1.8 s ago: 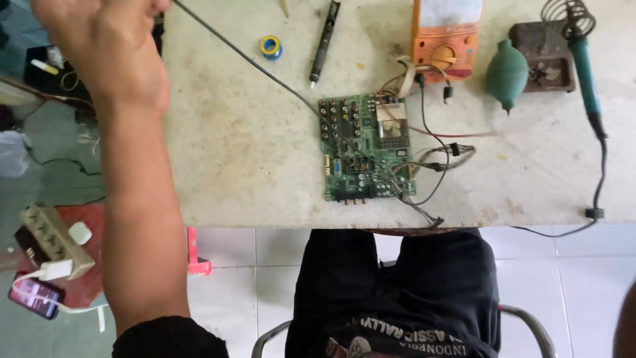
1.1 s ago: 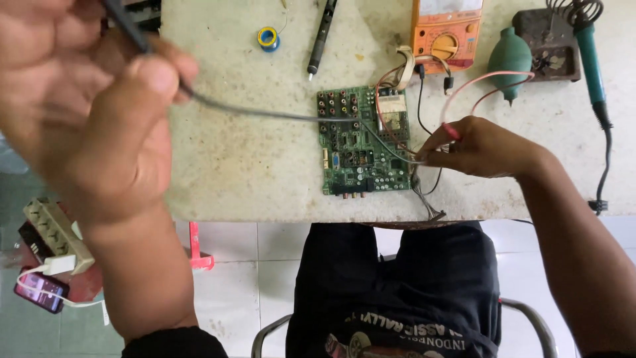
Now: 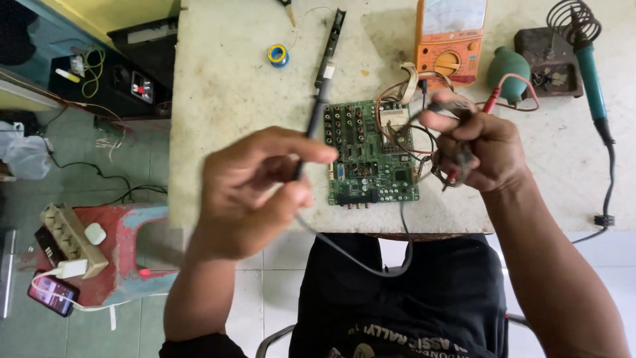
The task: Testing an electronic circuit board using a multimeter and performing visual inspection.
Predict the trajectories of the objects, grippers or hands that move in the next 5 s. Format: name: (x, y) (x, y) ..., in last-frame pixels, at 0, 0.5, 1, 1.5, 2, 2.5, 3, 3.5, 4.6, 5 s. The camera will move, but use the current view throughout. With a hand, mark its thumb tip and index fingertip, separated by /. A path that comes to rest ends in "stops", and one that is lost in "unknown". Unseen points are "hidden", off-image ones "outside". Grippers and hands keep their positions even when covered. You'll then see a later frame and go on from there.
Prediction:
red multimeter probe: (475, 131) (502, 128) (519, 135) (585, 132) (506, 137) (443, 140) (460, 159) (461, 158) (445, 155) (449, 160)
black multimeter probe: (312, 127) (400, 114) (420, 134) (386, 140) (351, 146) (312, 153) (324, 144) (328, 144) (344, 140) (344, 140)
bundled wire harness: (459, 159) (471, 158) (488, 164) (531, 153) (515, 166) (500, 177) (486, 188) stops
left hand: (307, 182)/(325, 158) (432, 147)/(414, 125) (412, 157)/(412, 153) (368, 149)/(366, 129) (77, 175)/(62, 162) (307, 157)/(316, 147) (326, 150)/(331, 140) (333, 144)/(335, 140) (375, 188)/(372, 183) (358, 172)/(365, 171)
right hand: (461, 135)/(441, 100) (490, 132)/(476, 114) (502, 138)/(478, 144) (557, 116)/(551, 106) unknown

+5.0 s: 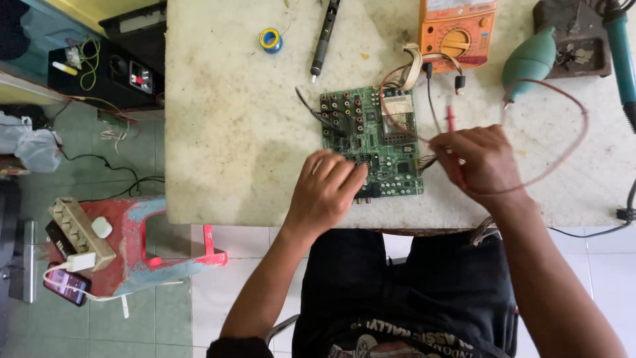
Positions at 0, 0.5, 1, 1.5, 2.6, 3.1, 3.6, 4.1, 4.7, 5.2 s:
green circuit board: (372, 143) (372, 144) (372, 144) (372, 144) (364, 142) (362, 147) stops
red multimeter probe: (455, 151) (526, 140) (482, 147) (420, 149) (425, 147) (431, 156) (396, 172) (398, 178) (393, 175) (391, 175)
black multimeter probe: (340, 132) (339, 127) (349, 175) stops
left hand: (356, 168)/(363, 166) (312, 87)/(323, 78) (341, 222)/(333, 207) (321, 179)/(325, 170) (330, 110)/(316, 97) (319, 120)/(303, 104) (318, 122)/(301, 106) (321, 122)/(315, 92) stops
right hand: (438, 144)/(435, 148) (512, 133)/(507, 141) (459, 140)/(457, 134) (408, 147)/(405, 130) (410, 134)/(412, 125) (414, 140)/(416, 132) (374, 155)/(379, 151) (377, 163)/(382, 160) (372, 163)/(374, 156) (371, 162)/(373, 156)

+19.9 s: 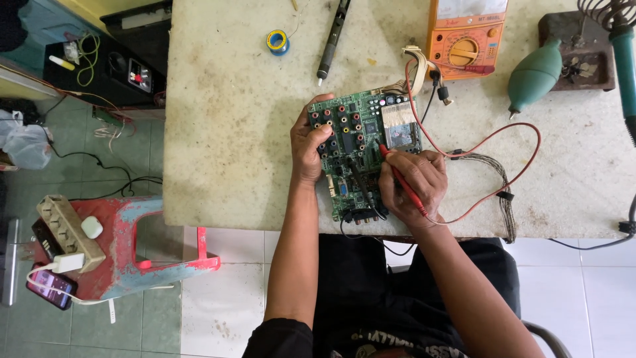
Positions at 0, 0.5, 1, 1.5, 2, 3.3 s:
red multimeter probe: (402, 181) (402, 181) (407, 184) (390, 151) (386, 145) (386, 144)
right hand: (385, 163)/(384, 159) (384, 163)/(385, 159) (388, 168)/(388, 160) (368, 134)/(372, 127) (368, 129)/(370, 120) (368, 128)/(369, 119)

